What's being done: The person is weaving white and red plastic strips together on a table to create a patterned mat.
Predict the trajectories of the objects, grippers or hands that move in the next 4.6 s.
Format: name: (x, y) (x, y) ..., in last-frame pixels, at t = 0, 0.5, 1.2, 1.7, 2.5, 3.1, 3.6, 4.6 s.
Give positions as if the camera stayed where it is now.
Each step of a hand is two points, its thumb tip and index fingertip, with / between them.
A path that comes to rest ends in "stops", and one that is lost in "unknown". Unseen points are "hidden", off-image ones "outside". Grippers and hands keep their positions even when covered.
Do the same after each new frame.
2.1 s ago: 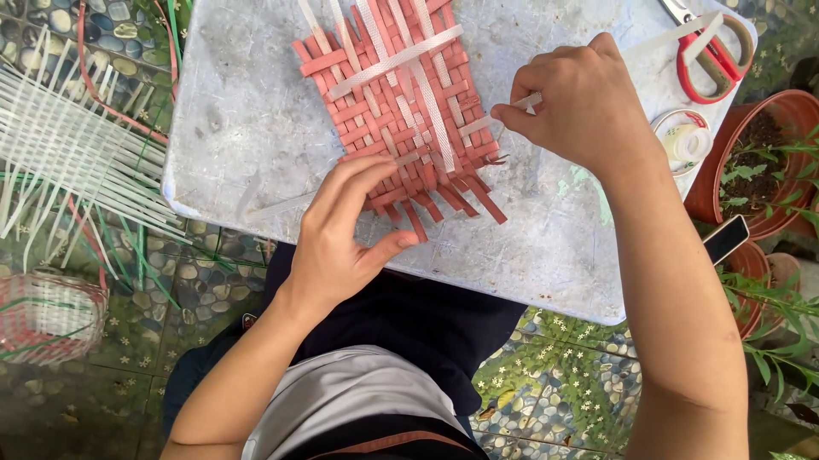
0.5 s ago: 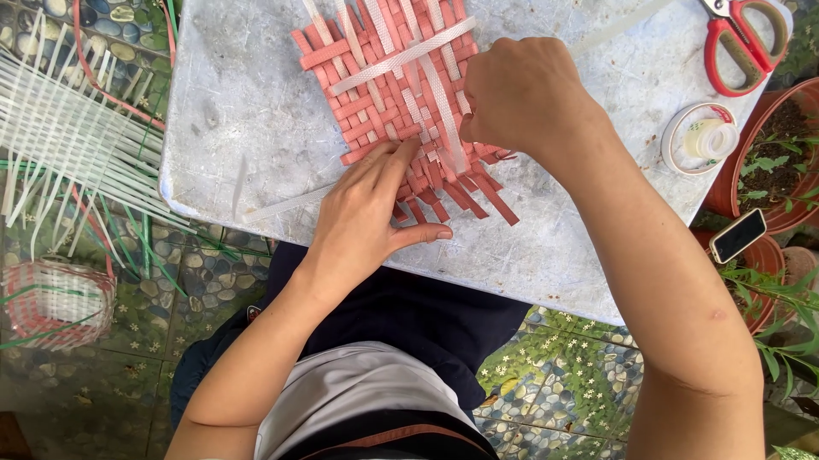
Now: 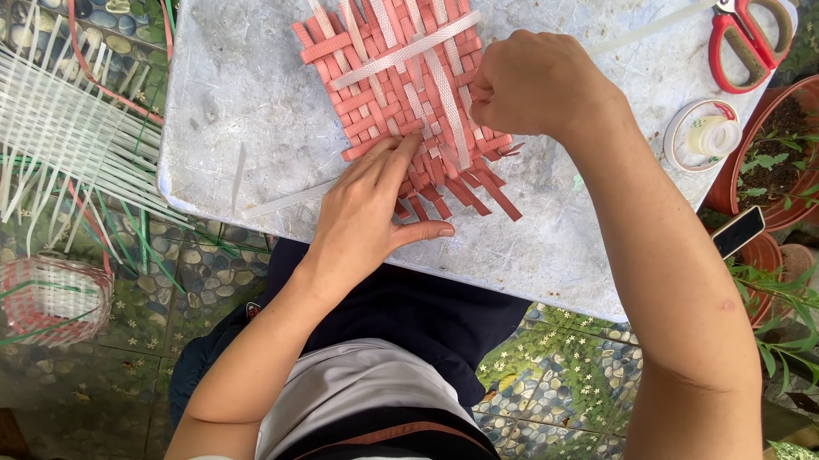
right hand: (492, 106)/(513, 113) (479, 111)/(505, 115) (503, 116)/(495, 113) (496, 108)/(492, 113) (493, 122)/(488, 119) (489, 130)/(478, 116) (504, 121)/(491, 114) (498, 129)/(486, 121)

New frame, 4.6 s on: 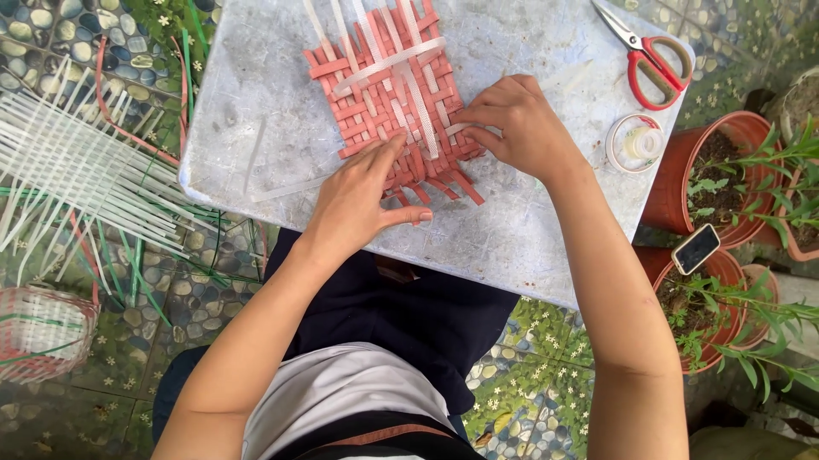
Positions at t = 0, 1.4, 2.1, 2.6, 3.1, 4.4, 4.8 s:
red and white woven mat: (394, 102) (381, 109) (440, 101) stops
long white plastic strip: (412, 143) (388, 155) (427, 143) (426, 143) (422, 142) stops
left hand: (431, 217)/(402, 136) (210, 136)/(212, 134) (265, 60)/(255, 62) (249, 72)/(229, 43) (324, 46)/(331, 29) (382, 58)/(381, 55) (404, 64)/(404, 55)
right hand: (466, 130)/(456, 123) (581, 97)/(570, 105) (592, 186)/(628, 170) (618, 218)/(613, 194) (612, 162)/(619, 128) (536, 113)/(528, 84) (530, 107)/(520, 81)

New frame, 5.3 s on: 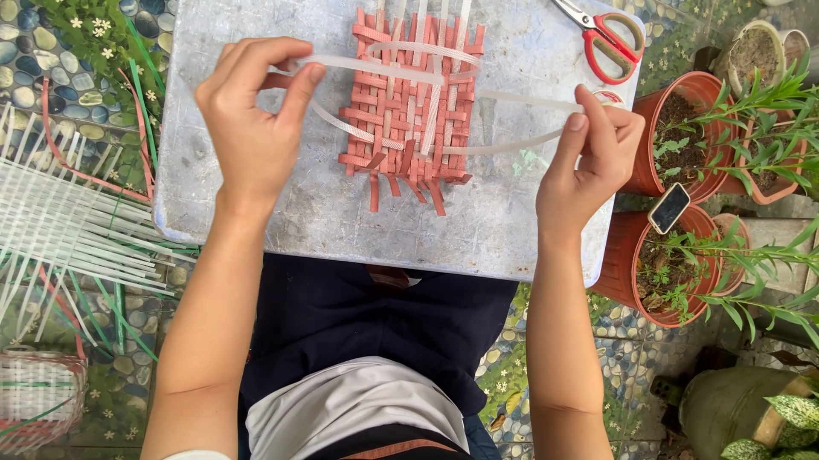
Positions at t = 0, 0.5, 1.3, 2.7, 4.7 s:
left hand: (319, 58)/(311, 51) (399, 77)/(391, 73) (419, 84)/(414, 81) (416, 79)/(409, 80) unknown
right hand: (581, 116)/(579, 90) (525, 103)/(525, 69) (541, 99)/(533, 75) (534, 95)/(539, 68) (535, 107)/(525, 91)

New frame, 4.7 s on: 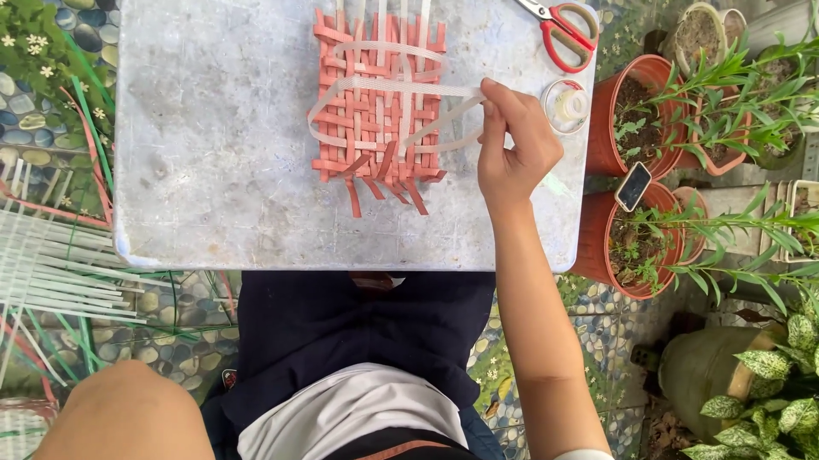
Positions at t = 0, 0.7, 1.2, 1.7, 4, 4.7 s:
long white plastic strip: (379, 147) (380, 142) (378, 146) (383, 145) (442, 147) (427, 148)

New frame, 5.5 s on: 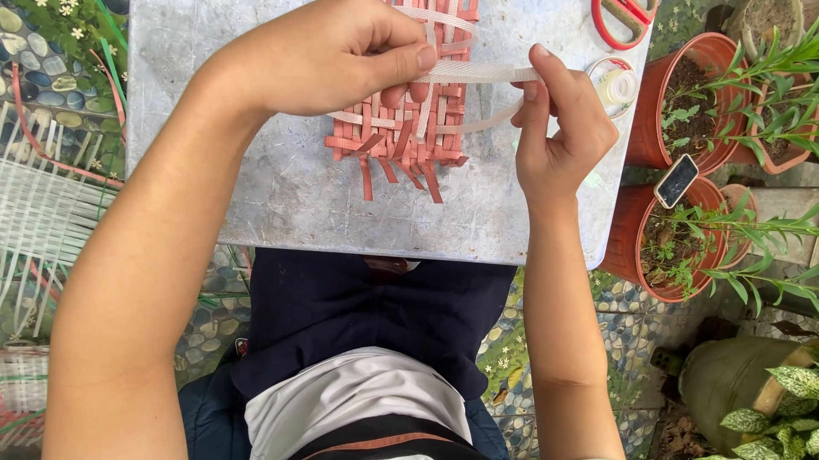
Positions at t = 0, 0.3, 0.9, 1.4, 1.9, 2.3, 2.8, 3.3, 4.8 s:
red and white woven mat: (407, 102) (407, 102) (407, 102) (407, 102) (407, 102) (430, 70) (433, 75) (433, 75) (477, 76)
long white plastic strip: (412, 126) (410, 127) (417, 126) (407, 126) (413, 125) (431, 118) (433, 120) (444, 124) (521, 124)
left hand: (434, 60)/(399, 102) (430, 73)/(408, 102) (430, 57)/(413, 88) (405, 48)/(400, 67) outside (280, 83)/(297, 87) (381, 87)/(400, 64) (250, 103)/(229, 48) (172, 186)/(193, 142)
right hand: (540, 81)/(537, 56) (547, 77)/(540, 53) (460, 67)/(485, 80) (457, 65)/(484, 100) (507, 64)/(531, 107) (529, 68)/(524, 80) (536, 73)/(537, 71) (678, 71)/(652, 63) (509, 12)/(559, 63)

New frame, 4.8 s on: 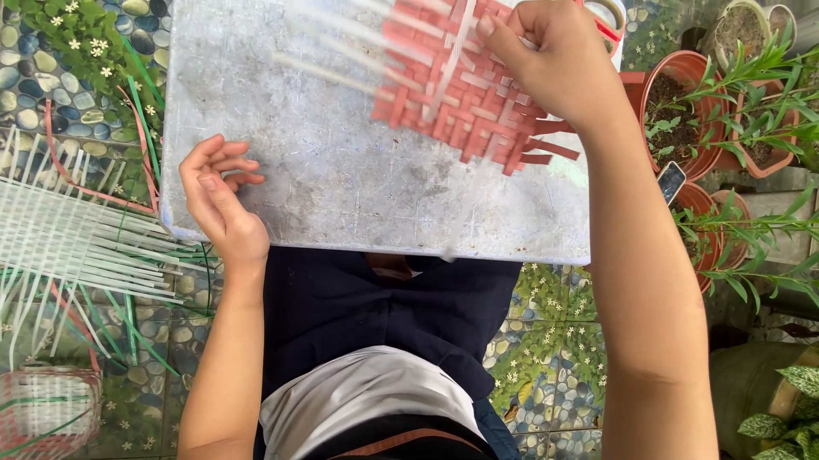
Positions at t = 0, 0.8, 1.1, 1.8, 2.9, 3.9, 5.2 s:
red and white woven mat: (463, 79) (433, 92) (436, 91) (435, 55) (460, 70) (452, 38) (505, 86)
long white plastic strip: (504, 118) (472, 125) (476, 123) (468, 106) (501, 98) (504, 83) (558, 109)
left hand: (206, 175)/(221, 142) (207, 173)/(228, 142) (213, 170)/(231, 141) (210, 171)/(237, 143) (214, 171)/(247, 148) (218, 172)/(253, 151) (218, 170)/(260, 157)
right hand: (487, 24)/(531, 64) (456, 65)/(477, 86) (457, 65)/(462, 80) outside/(516, 52) (500, 7)/(547, 55) outside/(552, 33) (560, 37)/(604, 76)

